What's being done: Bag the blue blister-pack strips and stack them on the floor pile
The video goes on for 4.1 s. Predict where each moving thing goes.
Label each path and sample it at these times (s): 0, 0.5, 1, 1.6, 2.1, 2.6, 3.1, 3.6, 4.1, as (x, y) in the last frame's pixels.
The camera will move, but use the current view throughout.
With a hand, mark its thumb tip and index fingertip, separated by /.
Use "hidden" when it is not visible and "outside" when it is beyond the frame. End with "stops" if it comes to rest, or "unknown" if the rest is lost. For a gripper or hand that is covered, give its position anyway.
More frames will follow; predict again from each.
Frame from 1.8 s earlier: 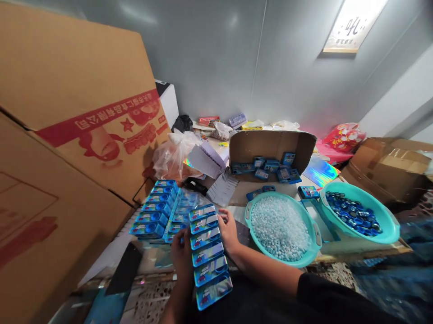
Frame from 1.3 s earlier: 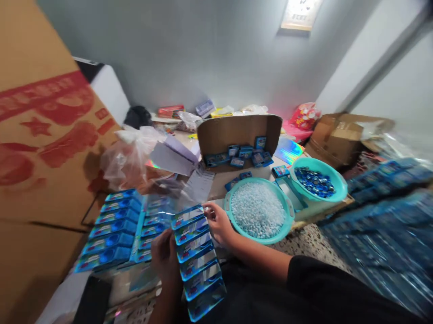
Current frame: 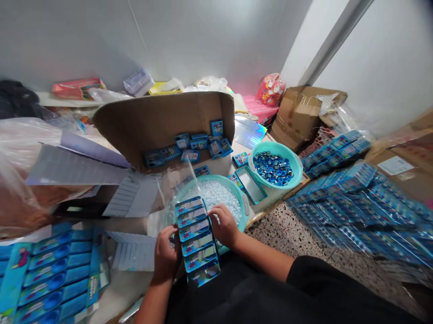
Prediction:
blue blister-pack strip: (197, 240) (195, 237) (195, 235) (193, 233) (193, 229) (191, 225) (186, 222) stops
clear plastic sleeve bag: (185, 193) (182, 194) (184, 191) (185, 196) (183, 196) (181, 198) (182, 215) (187, 216) (187, 220)
left hand: (178, 233)/(177, 228) (178, 228)/(177, 223) (182, 229)/(178, 223) (183, 252)/(179, 248) (178, 242)/(180, 247) unknown
right hand: (212, 214)/(208, 214) (208, 210)/(203, 202) (209, 216)/(204, 208) (214, 230)/(210, 231) (218, 239)/(206, 222) (212, 256)/(203, 223) (206, 257)/(204, 232) (212, 252)/(205, 232) (216, 246)/(210, 238)

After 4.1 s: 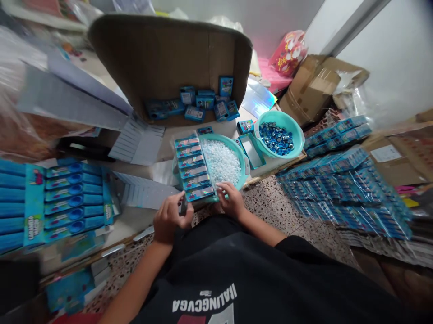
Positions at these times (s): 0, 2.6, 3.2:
left hand: (188, 204)/(184, 192) (186, 195)/(186, 193) (186, 197)/(190, 191)
right hand: (218, 192)/(213, 185) (213, 193)/(207, 184) (210, 196)/(204, 190)

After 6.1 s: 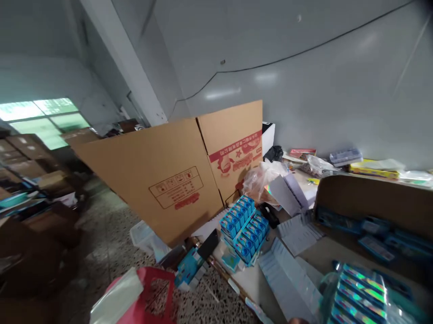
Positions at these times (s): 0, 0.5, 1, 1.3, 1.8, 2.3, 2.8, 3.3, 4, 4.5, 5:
blue blister-pack strip: hidden hidden hidden (359, 305) (362, 307) (367, 305) (365, 302) (367, 297) (372, 301) (365, 300) (362, 300)
clear plastic sleeve bag: hidden hidden hidden (356, 304) (359, 305) (362, 304) (361, 301) (364, 297) (369, 301) (362, 300) (361, 301)

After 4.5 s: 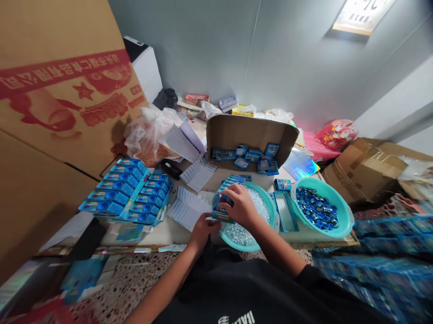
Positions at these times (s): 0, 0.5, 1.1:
right hand: (222, 202)/(219, 194) (218, 212)/(214, 199) (225, 228)/(223, 217)

